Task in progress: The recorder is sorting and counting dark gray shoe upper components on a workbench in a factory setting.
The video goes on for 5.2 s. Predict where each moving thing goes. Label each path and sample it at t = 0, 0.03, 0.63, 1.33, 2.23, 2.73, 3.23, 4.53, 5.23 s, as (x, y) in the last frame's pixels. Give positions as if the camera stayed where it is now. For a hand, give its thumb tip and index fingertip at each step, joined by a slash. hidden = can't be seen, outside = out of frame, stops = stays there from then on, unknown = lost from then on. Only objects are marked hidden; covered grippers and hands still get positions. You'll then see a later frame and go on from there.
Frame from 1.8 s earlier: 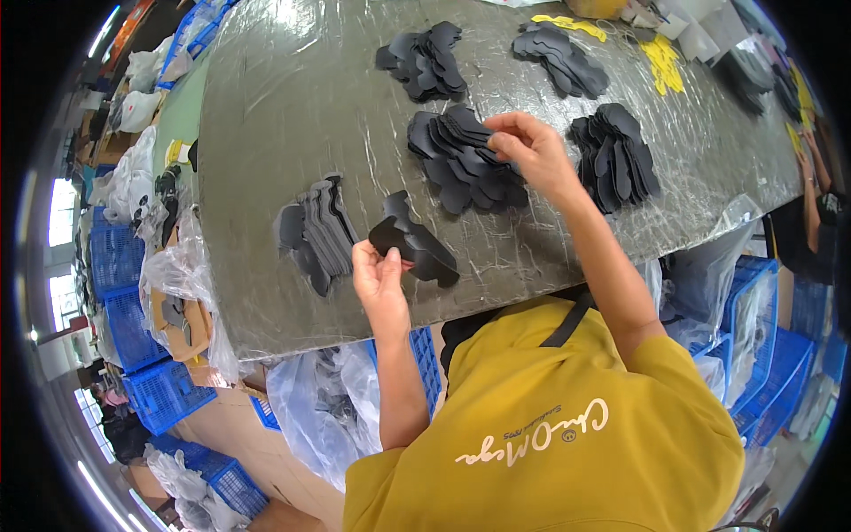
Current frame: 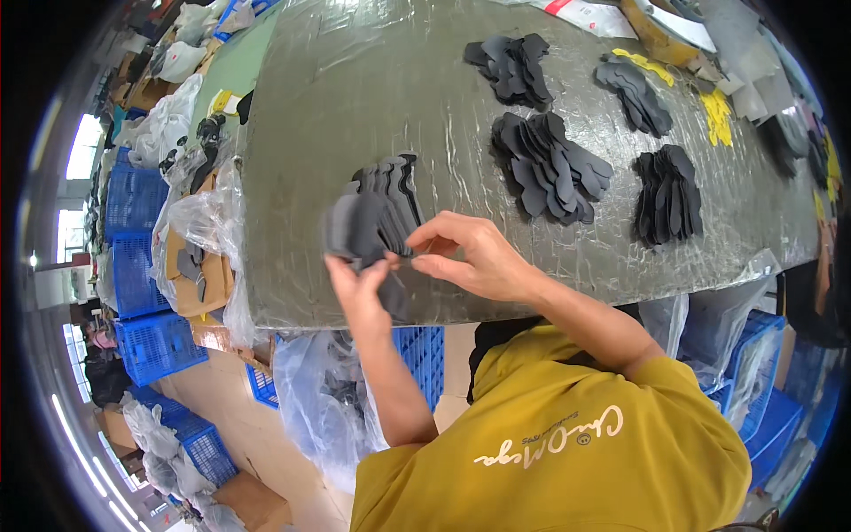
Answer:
small bunch of dark gray shoe upper pieces: (362, 239) (374, 227) (463, 219) (458, 240) (482, 223) (481, 227) (480, 229) (513, 222) (448, 254)
left hand: (377, 259)/(332, 224) (395, 256)/(342, 218) (469, 242)/(447, 197) (442, 251)/(439, 215) (489, 240)/(461, 198) (482, 241)/(460, 202) (493, 241)/(462, 206) (507, 234)/(495, 203) (446, 243)/(435, 222)
right hand: (426, 262)/(422, 238) (422, 267)/(418, 241) (479, 227)/(482, 210) (539, 176)/(556, 141) (495, 226)/(497, 203) (497, 230)/(496, 213) (505, 234)/(501, 219) (536, 242)/(535, 236) (523, 199)/(529, 198)

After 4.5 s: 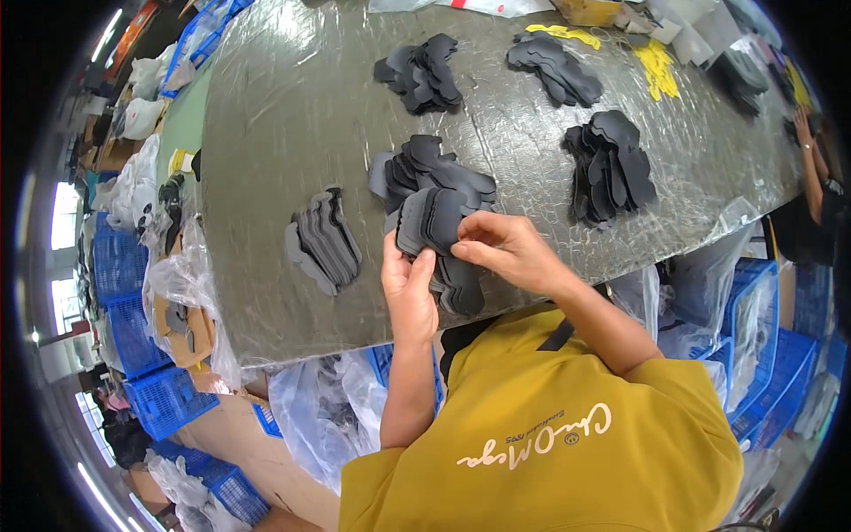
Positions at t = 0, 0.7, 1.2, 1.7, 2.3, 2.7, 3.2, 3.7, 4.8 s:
small bunch of dark gray shoe upper pieces: (433, 233) (380, 274) (406, 239) (418, 234) (397, 259) (415, 255) (444, 228) (398, 260) (457, 249)
left hand: (427, 247)/(412, 218) (374, 265)/(364, 245) (406, 255)/(403, 239) (417, 253)/(415, 235) (387, 250)/(380, 229) (399, 252)/(389, 218) (450, 252)/(419, 205) (384, 254)/(376, 231) (427, 247)/(474, 226)
right hand: (460, 248)/(461, 241) (438, 209)/(446, 206) (412, 260)/(421, 243) (428, 244)/(436, 233) (477, 228)/(484, 216) (670, 145)/(669, 126) (459, 249)/(465, 246) (457, 204)/(451, 203) (471, 229)/(470, 229)

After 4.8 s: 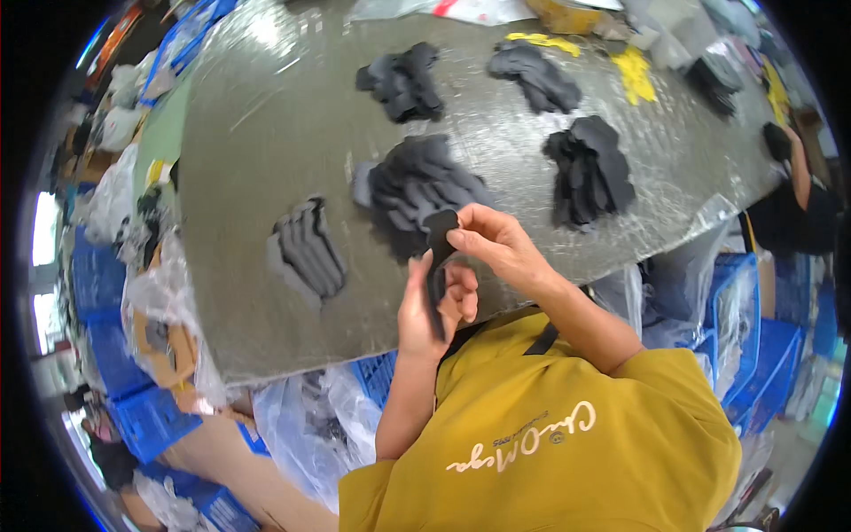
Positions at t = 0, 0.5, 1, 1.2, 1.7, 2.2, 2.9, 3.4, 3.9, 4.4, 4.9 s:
stack of gray shoe upper pieces: (307, 251) (307, 251) (307, 251) (301, 257) (301, 251) (295, 265) (319, 298) (361, 322) (413, 310) (411, 251) (455, 236)
left hand: (407, 259)/(452, 236) (439, 272)/(444, 243) (281, 306)/(265, 294) (301, 272)/(278, 260) (310, 283)/(299, 267) (300, 296)/(289, 285) (334, 301)/(329, 271) (385, 312)/(347, 284) (427, 309)/(379, 278) (391, 267)/(390, 241) (433, 256)/(448, 234)
right hand: (451, 239)/(449, 239) (575, 137)/(598, 114) (568, 166)/(585, 117) (419, 236)/(407, 201) (301, 268)/(322, 228) (318, 276)/(318, 239) (358, 300)/(344, 268) (387, 315)/(386, 294) (426, 301)/(423, 286) (473, 227)/(465, 218) (601, 151)/(602, 135)

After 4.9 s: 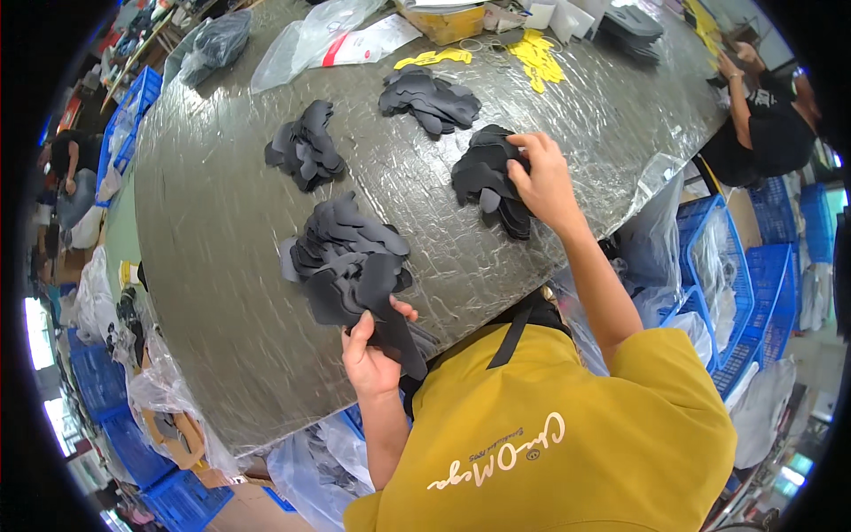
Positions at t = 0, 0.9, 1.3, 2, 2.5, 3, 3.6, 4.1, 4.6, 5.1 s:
stack of gray shoe upper pieces: (364, 301) (345, 305) (315, 310) (319, 329) (322, 321) (324, 312) (324, 311) (329, 307) (328, 328) (363, 305)
left hand: (360, 315)/(372, 290) (357, 318)/(340, 294) (343, 316)/(303, 300) (306, 333)/(314, 313) (328, 337)/(311, 303) (344, 322)/(324, 301) (344, 318)/(319, 302) (343, 319)/(321, 296) (317, 331)/(322, 308) (356, 318)/(353, 282)
right hand: (516, 157)/(513, 140) (357, 299)/(351, 284) (334, 330)/(325, 298) (368, 228)/(358, 211) (340, 304)/(327, 285) (338, 322)/(338, 301) (341, 319)/(341, 298) (350, 308)/(346, 295) (424, 239)/(416, 218) (441, 231)/(434, 218)

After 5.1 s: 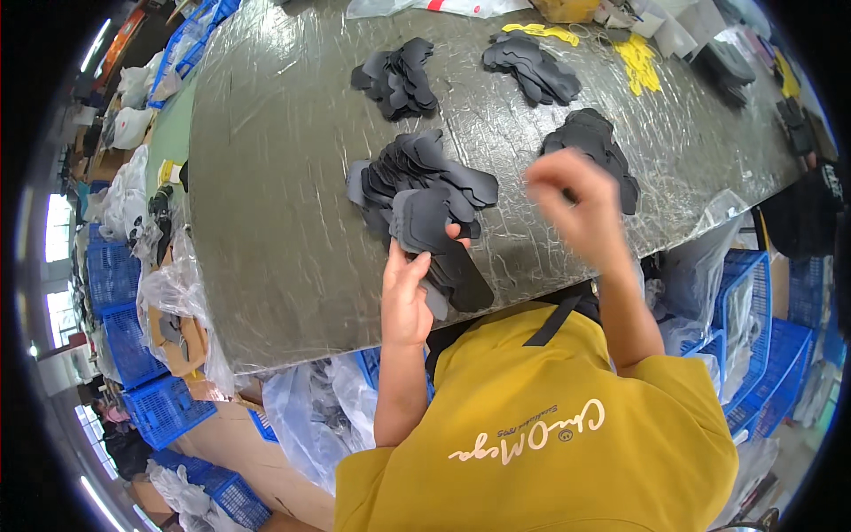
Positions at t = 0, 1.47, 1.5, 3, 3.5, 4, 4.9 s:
stack of gray shoe upper pieces: (432, 242) (423, 231) (423, 231) (420, 237) (422, 244) (421, 244) (415, 236)
left hand: (423, 253)/(427, 216) (427, 250)/(416, 215) (427, 251)/(418, 216) (429, 253)/(406, 221) (427, 266)/(407, 226) (425, 261)/(406, 224) (421, 255)/(400, 221)
right hand: (535, 190)/(533, 174) (433, 243)/(440, 220) (434, 243)/(440, 221) (437, 243)/(434, 234) (437, 253)/(434, 241) (437, 249)/(437, 243) (427, 255)/(431, 225)

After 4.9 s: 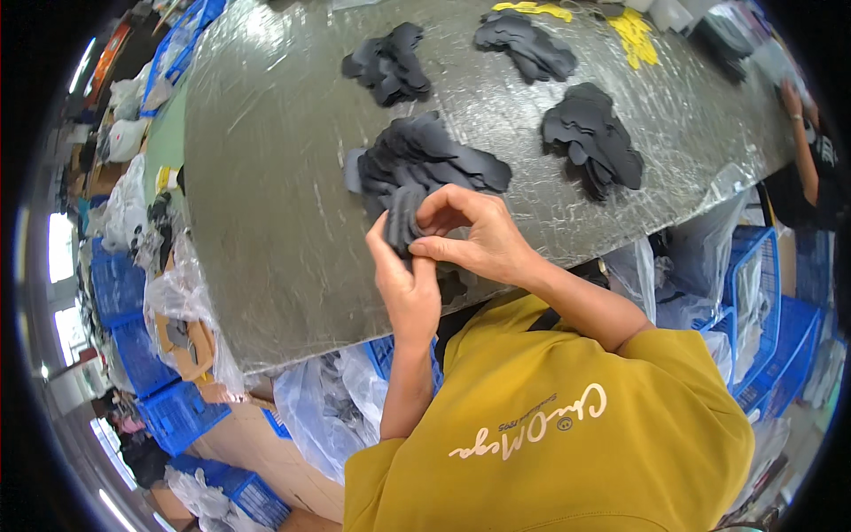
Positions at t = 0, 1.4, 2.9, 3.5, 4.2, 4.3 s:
stack of gray shoe upper pieces: (408, 223) (417, 222) (426, 222) (409, 232) (414, 232) (417, 231)
left hand: (417, 243)/(392, 210) (419, 239)/(408, 213) (439, 247)/(413, 200) (420, 253)/(417, 229) (428, 252)/(418, 206) (424, 249)/(418, 208)
right hand: (422, 242)/(424, 211) (438, 244)/(442, 218) (430, 238)/(410, 193) (425, 232)/(425, 195) (429, 239)/(430, 227) (433, 238)/(435, 227)

